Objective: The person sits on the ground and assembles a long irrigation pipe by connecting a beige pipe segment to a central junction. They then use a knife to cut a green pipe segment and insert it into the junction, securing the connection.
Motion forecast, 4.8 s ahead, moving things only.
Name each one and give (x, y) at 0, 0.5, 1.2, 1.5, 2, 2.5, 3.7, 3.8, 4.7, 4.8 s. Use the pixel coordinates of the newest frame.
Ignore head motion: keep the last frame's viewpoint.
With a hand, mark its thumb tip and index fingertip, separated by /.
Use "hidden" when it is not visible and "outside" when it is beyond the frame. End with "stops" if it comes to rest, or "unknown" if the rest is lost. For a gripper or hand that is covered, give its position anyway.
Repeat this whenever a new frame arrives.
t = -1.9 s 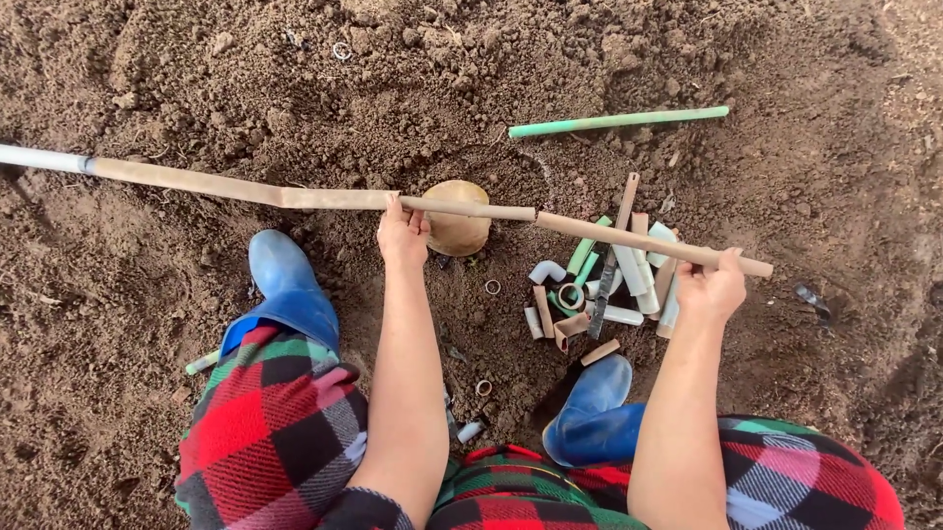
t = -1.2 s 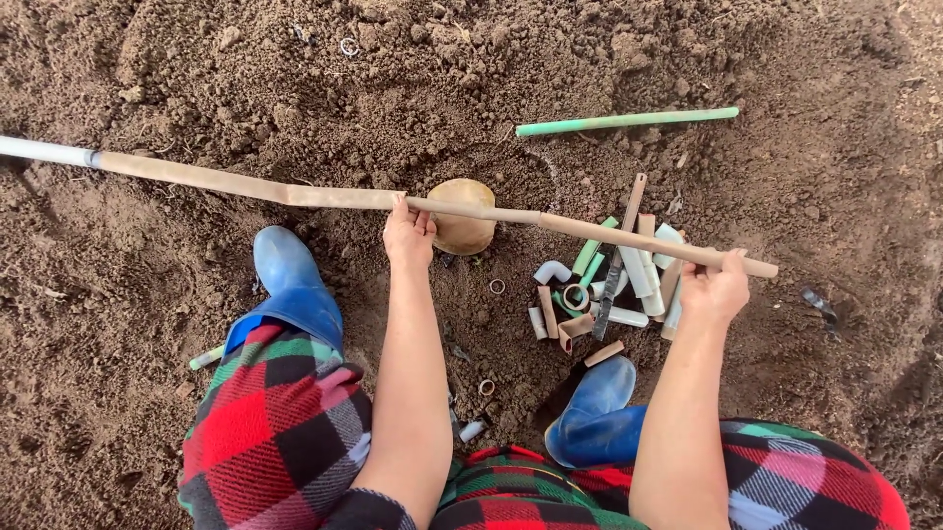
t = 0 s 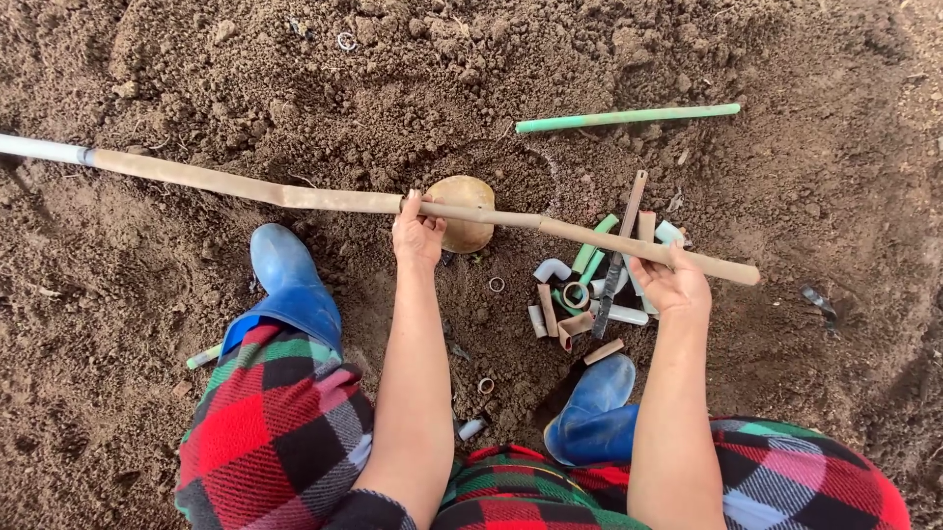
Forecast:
long beige and white pipe: (250, 188) (250, 188) (244, 191) (248, 188) (247, 187) (237, 182) (247, 178) (266, 175) (199, 138) (199, 138)
beige pipe segment: (648, 250) (630, 236) (557, 235) (536, 232) (515, 221) (500, 225) (507, 208) (528, 208) (506, 181) (506, 181)
saw-blade knife with black taped handle: (620, 253) (620, 253) (620, 253) (620, 253) (620, 253) (620, 253) (620, 253) (620, 253) (726, 215) (723, 254)
left hand: (415, 191)/(414, 195) (416, 193)/(413, 197) (354, 204)/(364, 196) (356, 202)/(364, 194) (352, 198)/(361, 191) (361, 191)/(361, 192) (443, 200)/(433, 201) (476, 195)/(463, 194) (541, 258)/(527, 206) (525, 256)/(515, 204)
right hand: (681, 235)/(661, 243) (656, 227)/(644, 225) (577, 231)/(569, 229) (555, 226)/(548, 227) (525, 211)/(523, 215) (512, 220)/(510, 223) (640, 276)/(650, 278) (632, 281)/(643, 283) (689, 240)/(683, 259) (696, 266)/(708, 278)

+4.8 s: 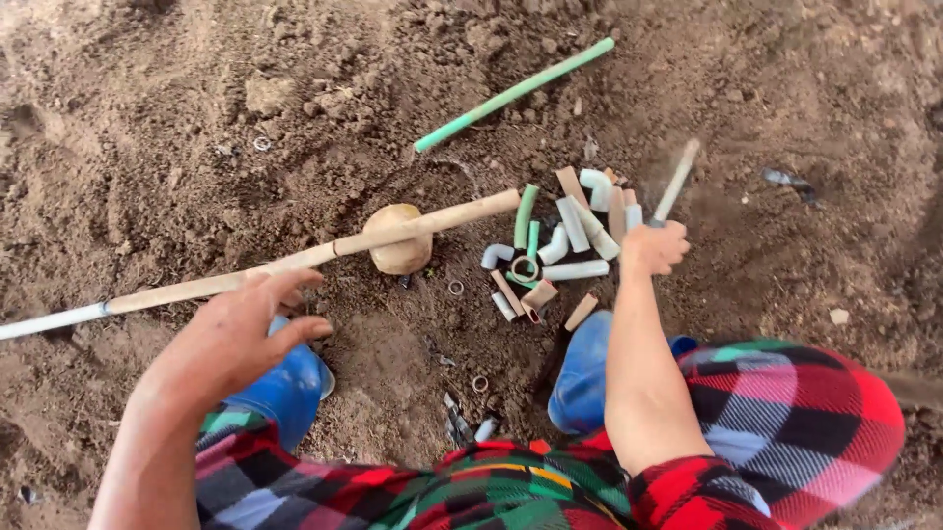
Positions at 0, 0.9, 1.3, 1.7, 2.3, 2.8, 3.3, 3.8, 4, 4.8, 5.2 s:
long beige and white pipe: (206, 286) (206, 286) (206, 286) (206, 286) (206, 286) (188, 266) (129, 274) (103, 274) (102, 278) (100, 295) (100, 295)
beige pipe segment: (427, 222) (427, 222) (427, 222) (427, 222) (427, 222) (433, 208) (303, 197) (320, 193) (328, 204) (323, 216) (323, 216)
long green pipe segment: (514, 93) (509, 84) (444, 35) (324, 153) (269, 233) (327, 232) (321, 237) (269, 279) (266, 281) (256, 294) (245, 283)
saw-blade knife with black taped handle: (672, 194) (633, 214) stops
left hand: (320, 327)/(316, 282) (305, 341)/(299, 282) (306, 293)/(297, 245) (328, 258)/(248, 168) (246, 270)/(247, 263) (289, 284)/(290, 262) (262, 279)/(284, 255) (237, 306)/(236, 281) (238, 301)/(245, 269) (253, 316)/(258, 283) (245, 310)/(253, 262)
right hand: (645, 218)/(665, 225) (440, 142)/(429, 128) (380, 72)/(377, 56) (307, 208)/(309, 196) (449, 188)/(445, 164) (470, 207)/(485, 194) (390, 172)/(405, 165) (388, 176)/(407, 147) (416, 190)/(429, 170) (393, 265)/(405, 254) (561, 194)/(564, 195)

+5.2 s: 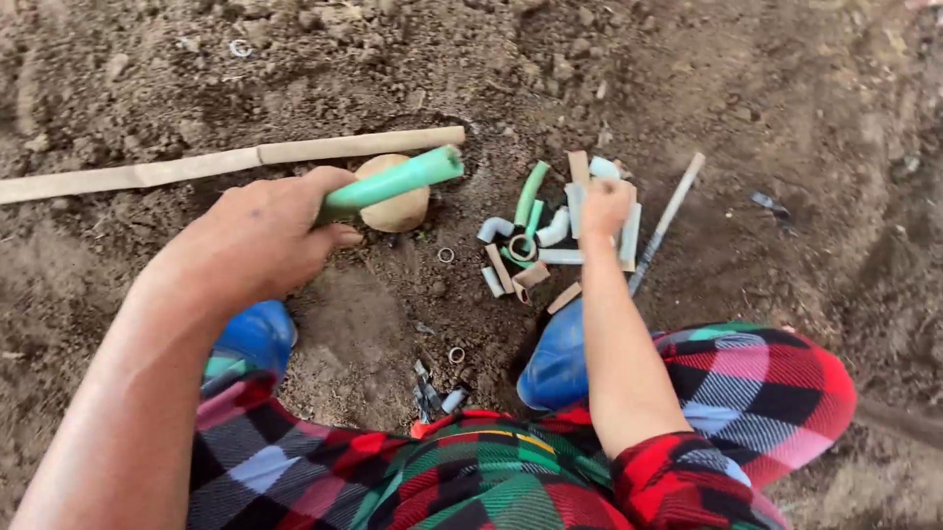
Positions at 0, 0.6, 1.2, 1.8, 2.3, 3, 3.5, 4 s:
long green pipe segment: (302, 215) (293, 223) (265, 252) (247, 268) (278, 266) (303, 267) stops
saw-blade knife with black taped handle: (666, 221) (665, 217) (698, 175) (558, 67) (453, 93) (414, 236) (406, 233) (401, 231)
left hand: (343, 240)/(350, 189) (354, 236)/(347, 193) (369, 202)/(349, 171) (391, 237)/(384, 206) (424, 193)/(416, 176) (402, 216)/(392, 204) stops
right hand: (599, 183)/(600, 185) (617, 272)/(643, 281) (646, 216)/(653, 216) (492, 181)/(474, 176) (476, 191)/(459, 190) (470, 282)/(466, 268) (454, 273)/(454, 260) (453, 277)/(453, 263)

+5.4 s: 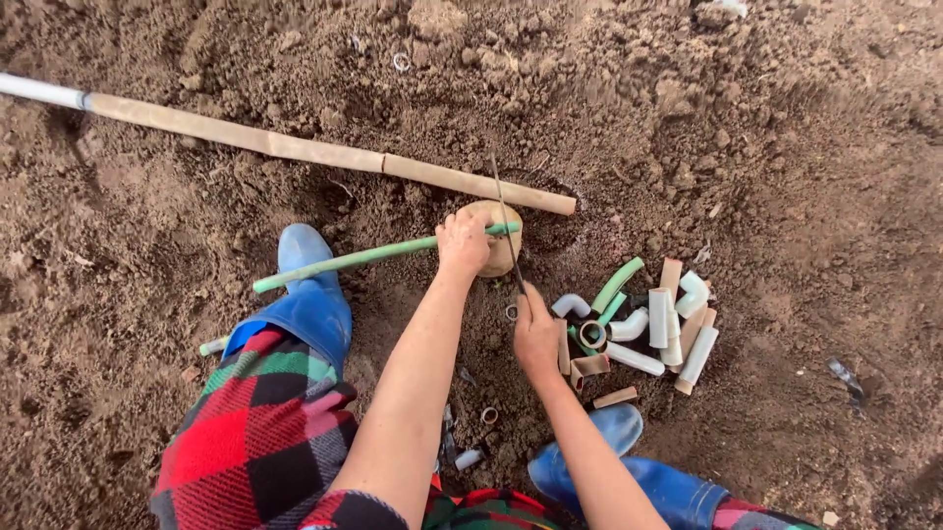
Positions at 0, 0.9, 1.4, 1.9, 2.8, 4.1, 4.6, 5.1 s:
long green pipe segment: (387, 250) (407, 228) (394, 243) (390, 244) (392, 239) stops
saw-blade knife with black taped handle: (508, 236) (536, 263) (515, 244) (506, 223) (503, 222) (511, 245) (512, 241) (510, 235)
left hand: (493, 238)/(490, 226) (469, 255)/(460, 236) (499, 218)/(489, 210) (500, 214)/(495, 205) stops
right hand: (525, 298)/(525, 282) (546, 297)/(544, 285) (528, 296)/(528, 283) (523, 277)/(525, 264) (521, 286)/(526, 268) (527, 300)/(532, 280) stops

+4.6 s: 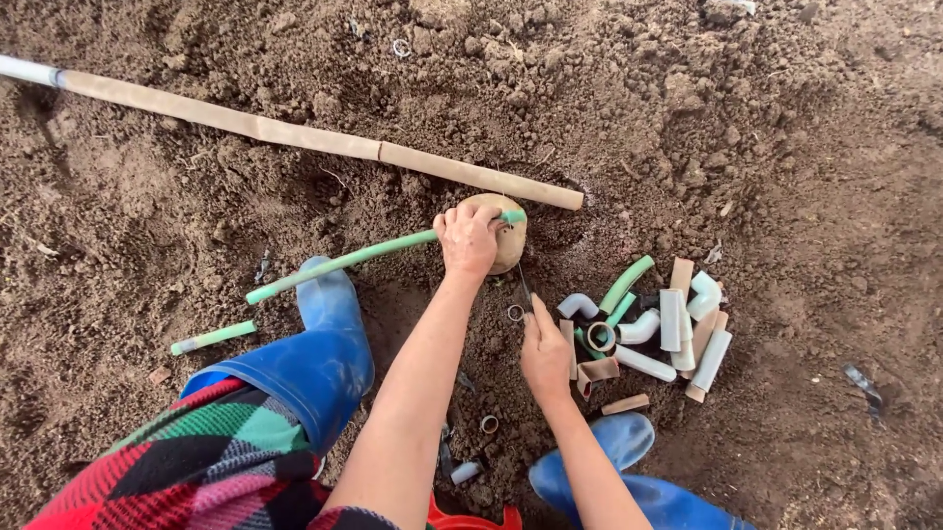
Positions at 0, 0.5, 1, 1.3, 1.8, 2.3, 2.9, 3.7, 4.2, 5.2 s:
saw-blade knife with black taped handle: (516, 258) (514, 252) (516, 253) (511, 235) (508, 229) (506, 215) (506, 222) (512, 246) (515, 257) (505, 217)
right hand: (533, 315)/(537, 293) (531, 317)/(535, 293) (533, 317)/(537, 294) (527, 304)/(531, 283) (522, 299)/(528, 277) (522, 284)/(525, 263) (519, 292)/(523, 272) (531, 318)/(534, 297) (530, 326)/(534, 304) (520, 277)/(522, 262)

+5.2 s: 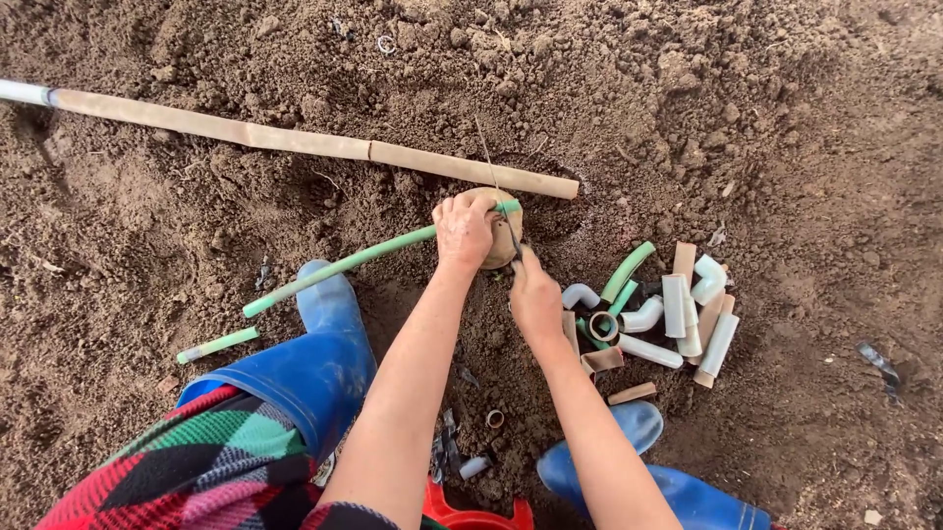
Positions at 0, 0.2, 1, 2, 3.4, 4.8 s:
saw-blade knife with black taped handle: (501, 203) (500, 198) (501, 198) (513, 234) (517, 241) (511, 226)
right hand: (521, 263)/(522, 247) (518, 264)/(522, 243) (521, 265)/(523, 244) (534, 306)/(535, 284) (545, 300)/(540, 288) (526, 283)/(526, 272)

